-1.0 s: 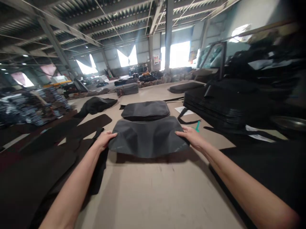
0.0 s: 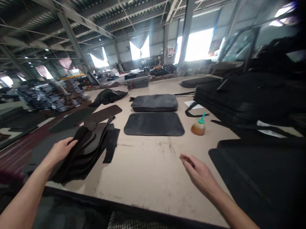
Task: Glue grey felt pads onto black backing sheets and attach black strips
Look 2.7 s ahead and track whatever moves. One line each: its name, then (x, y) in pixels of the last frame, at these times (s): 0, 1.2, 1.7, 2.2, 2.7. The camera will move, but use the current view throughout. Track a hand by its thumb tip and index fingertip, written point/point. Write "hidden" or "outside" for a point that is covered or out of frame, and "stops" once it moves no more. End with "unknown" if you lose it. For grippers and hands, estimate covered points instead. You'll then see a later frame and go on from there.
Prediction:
plain black backing sheet: (60, 148) (155, 176) (155, 173) stops
glue bottle with green nozzle: (198, 128) (198, 128) (198, 128) (205, 125) (181, 145)
left hand: (78, 141)/(76, 140) (117, 154)/(116, 152) (152, 178)/(156, 163) (151, 176)/(156, 163) (152, 179)/(154, 163)
right hand: (185, 161)/(181, 157) (198, 171)/(200, 171) (202, 143)/(211, 136) (200, 127)/(205, 122) (181, 147)/(182, 139)

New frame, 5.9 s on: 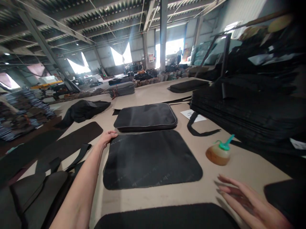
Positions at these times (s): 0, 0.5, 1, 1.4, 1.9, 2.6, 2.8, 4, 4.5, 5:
black fabric sheet with printed lettering: (149, 159) (144, 160) (140, 161) (147, 159) (148, 158) (147, 159) (146, 159) (148, 159) (150, 159) (143, 162)

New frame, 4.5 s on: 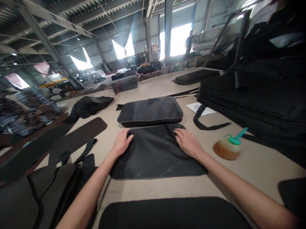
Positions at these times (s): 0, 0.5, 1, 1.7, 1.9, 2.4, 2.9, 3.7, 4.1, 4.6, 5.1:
black fabric sheet with printed lettering: (154, 153) (149, 155) (148, 156) (148, 156) (148, 156) (146, 156) (146, 156) (147, 156) (148, 156) stops
glue bottle with green nozzle: (227, 148) (227, 148) (227, 148) (227, 148) (227, 148) (227, 148) (227, 148) (227, 148) (227, 148) (227, 148) (212, 177)
left hand: (130, 136)/(128, 129) (132, 137)/(130, 130) (130, 137)/(129, 130) (130, 137)/(129, 130) (130, 137)/(129, 130) (130, 137)/(129, 130) (130, 137)/(129, 130) (130, 137)/(129, 130) (130, 136)/(129, 129) (132, 136)/(125, 126) outside
right hand: (176, 136)/(173, 132) (177, 136)/(176, 131) (177, 122)/(179, 121) (177, 124)/(180, 123) (178, 125)/(181, 123) (180, 124)/(182, 123) (182, 124)/(185, 123) (179, 119)/(182, 120) (181, 132)/(180, 127) (211, 158)/(211, 152) unknown

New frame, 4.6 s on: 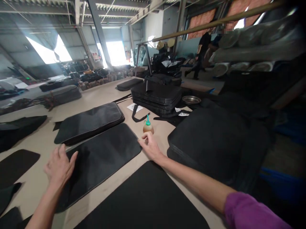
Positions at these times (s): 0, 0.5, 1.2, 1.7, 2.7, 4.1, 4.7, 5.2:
glue bottle with green nozzle: (148, 129) (141, 152) outside outside outside (193, 175) outside outside
left hand: (76, 152)/(66, 145) outside/(102, 221) outside outside outside outside outside unknown

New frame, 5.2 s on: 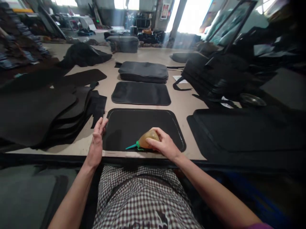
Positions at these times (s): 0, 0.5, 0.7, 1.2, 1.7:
glue bottle with green nozzle: (148, 140) (121, 129) (135, 121) (187, 98) (181, 98)
left hand: (93, 133)/(102, 118) (65, 141)/(81, 127) (73, 139)/(83, 127) (93, 130)/(101, 123) (93, 124)/(94, 124)
right hand: (148, 140)/(149, 133) (119, 131)/(123, 123) (133, 122)/(137, 116) (184, 97)/(187, 96) (179, 101)/(186, 95)

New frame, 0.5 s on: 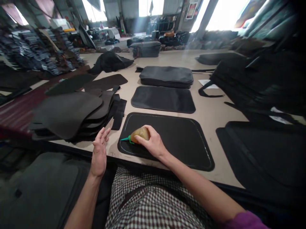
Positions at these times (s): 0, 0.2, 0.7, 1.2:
glue bottle with green nozzle: (139, 135) (153, 129) (217, 107) (209, 107)
left hand: (91, 141)/(104, 129) (97, 139)/(105, 129) (113, 132)/(119, 126) (113, 127)/(113, 126)
right hand: (137, 137)/(142, 130) (152, 130)/(156, 124) (213, 106)/(216, 105) (205, 110)/(215, 104)

